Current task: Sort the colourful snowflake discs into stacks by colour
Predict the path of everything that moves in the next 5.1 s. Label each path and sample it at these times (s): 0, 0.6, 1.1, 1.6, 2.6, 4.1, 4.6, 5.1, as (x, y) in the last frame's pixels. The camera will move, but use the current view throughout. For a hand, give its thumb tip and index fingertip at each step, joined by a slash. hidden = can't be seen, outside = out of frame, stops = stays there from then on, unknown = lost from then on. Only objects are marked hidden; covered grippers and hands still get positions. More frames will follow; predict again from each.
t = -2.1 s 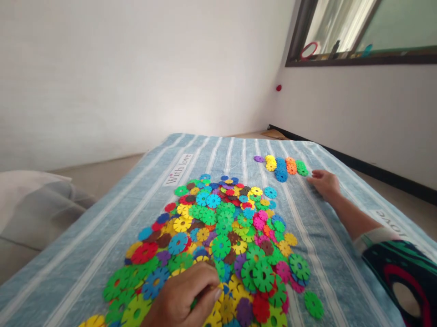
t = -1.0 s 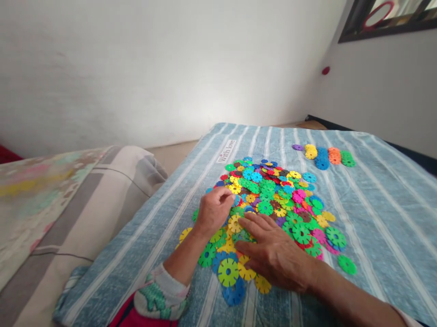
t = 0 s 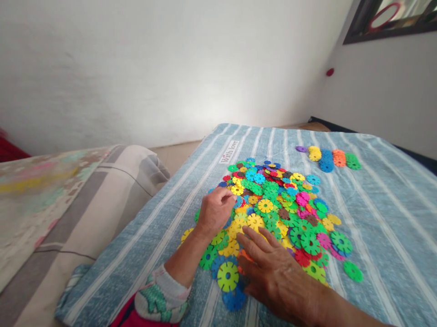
orange snowflake disc: (243, 258) (241, 265) (260, 231) (278, 207) (278, 206) (279, 212) (277, 214) (280, 211)
orange snowflake disc: hidden hidden hidden hidden hidden (193, 244) (231, 212) (211, 207)
pile of mixed snowflake discs: (270, 223) (271, 224) (271, 224) (263, 222) (260, 223) (267, 229) (267, 229) (268, 225)
left hand: (234, 197)/(235, 201) (233, 197)/(234, 201) (228, 197)/(228, 200) (271, 240)/(265, 218) (297, 276)/(277, 232) (193, 248)/(199, 238) (224, 216)/(227, 201) (240, 301)/(234, 229)
right hand: (241, 286)/(239, 267) (242, 267)/(236, 251) (265, 231)/(261, 238) (285, 207)/(280, 212) (286, 207)/(283, 211) (286, 211)/(284, 219) (284, 212)/(283, 221) (285, 208)/(284, 219)

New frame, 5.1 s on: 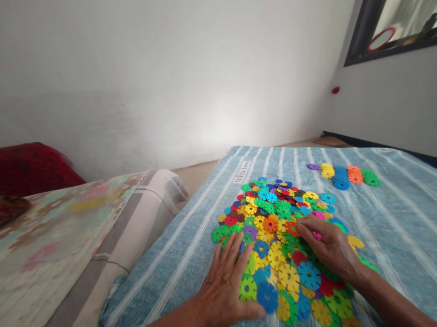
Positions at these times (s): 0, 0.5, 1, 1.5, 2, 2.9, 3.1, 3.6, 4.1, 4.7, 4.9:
orange snowflake disc: (293, 228) (299, 220) (310, 209) (315, 207) (321, 203) (329, 201) (329, 202) (326, 205) (324, 205) (315, 201) (312, 200)
orange snowflake disc: (271, 223) (271, 223) (271, 223) (271, 223) (271, 223) (271, 223) (271, 223) (248, 220) (227, 216) (306, 199) (309, 199)
pile of mixed snowflake discs: (283, 243) (284, 238) (286, 231) (291, 230) (287, 220) (282, 210) (282, 209) (277, 200) stops
left hand: (260, 324)/(251, 246) (296, 221)/(283, 197) (271, 323)/(286, 275) (289, 232)/(286, 211) (317, 259)/(322, 240) (336, 268)/(336, 260) (308, 236)/(312, 229) (229, 223)/(226, 223) (229, 221)/(229, 218) (301, 202)/(304, 197) (306, 201)/(307, 196)
right hand: (298, 226)/(299, 238) (305, 218)/(305, 228) (315, 208)/(317, 222) (320, 206)/(321, 219) (327, 203)/(326, 214) (335, 200)/(331, 209) (334, 202)/(332, 212) (330, 204)/(330, 214) (328, 203)/(324, 211) (314, 199)/(313, 214) (313, 198)/(313, 212)

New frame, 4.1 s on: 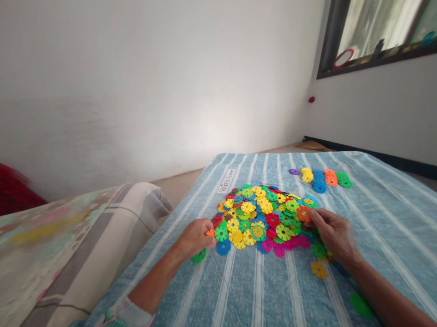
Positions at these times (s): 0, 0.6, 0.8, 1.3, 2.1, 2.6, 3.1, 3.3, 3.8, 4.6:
orange snowflake disc: (304, 214) (295, 211) (293, 210) (294, 205) (329, 175) (330, 179) stops
orange snowflake disc: (210, 233) (286, 210) (289, 209) (292, 206) (329, 175) (330, 179) stops
left hand: (213, 238)/(212, 234) (283, 212)/(287, 206) (288, 210)/(289, 204) (285, 213)/(288, 203) (273, 210)/(276, 204) (273, 213)/(276, 207) (290, 230)/(289, 228) (291, 233)/(298, 231) (258, 206)/(265, 202) (271, 213)/(266, 206)
right hand: (308, 211)/(306, 218) (295, 208)/(296, 223) (294, 207)/(295, 221) (297, 207)/(296, 213) (333, 179)/(332, 179) (334, 182)/(336, 178) (307, 208)/(305, 211) (305, 214)/(301, 216) (302, 221)/(296, 221) (298, 226)/(293, 229)

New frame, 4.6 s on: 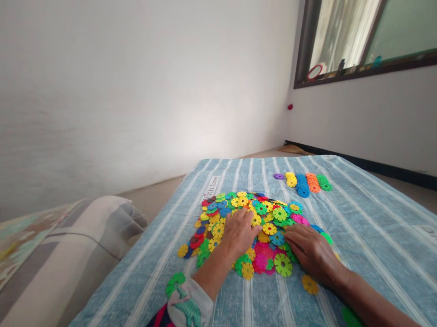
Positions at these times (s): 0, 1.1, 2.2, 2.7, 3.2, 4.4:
orange snowflake disc: hidden hidden (283, 222) (321, 183) hidden hidden
left hand: (259, 226)/(254, 218) (245, 216)/(252, 213) (275, 225)/(276, 222) (268, 221)/(272, 219) (265, 222)/(270, 221) (266, 223)/(269, 224)
right hand: (288, 240)/(283, 242) (287, 238)/(287, 247) (287, 225)/(287, 230) (322, 184)/(321, 186) unknown

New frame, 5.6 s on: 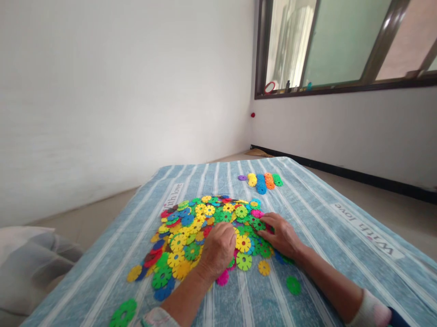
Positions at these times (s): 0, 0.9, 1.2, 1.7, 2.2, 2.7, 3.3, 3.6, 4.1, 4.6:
green snowflake disc: hidden hidden hidden (257, 224) (260, 222) (259, 220) (263, 213) (283, 186) (278, 182) (278, 182)
left hand: (235, 232)/(237, 238) (243, 233)/(244, 231) (247, 234)/(245, 228) (246, 233)/(250, 225) (249, 236)/(253, 228) (252, 241)/(257, 235) (247, 238)/(249, 240) (241, 234)/(244, 233) (238, 235)/(241, 235) (239, 236)/(241, 237)
right hand: (259, 232)/(257, 223) (262, 226)/(262, 235) (262, 225)/(264, 235) (264, 223)/(262, 232) (260, 221)/(257, 228) (257, 223)/(258, 228) (263, 216)/(263, 216) (283, 187)/(283, 187) (278, 180)/(280, 180) (278, 184)/(280, 181)

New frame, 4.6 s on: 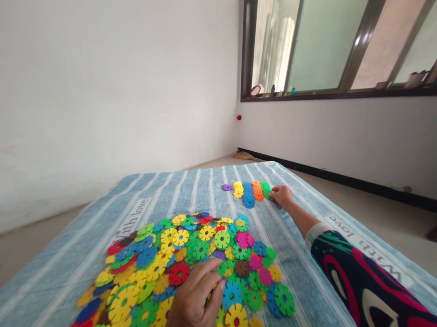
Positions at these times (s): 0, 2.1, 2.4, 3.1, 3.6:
pile of mixed snowflake discs: (190, 270) (190, 270) (190, 270) (185, 299) (185, 298)
left hand: (220, 285)/(223, 286) (222, 291)/(228, 307) (224, 293)/(232, 307) (215, 280)/(217, 270) (203, 270)/(203, 252)
right hand: (268, 195)/(270, 191) (247, 261)/(245, 264) (245, 264)/(243, 266) (252, 264)/(248, 266) (244, 266)/(238, 257)

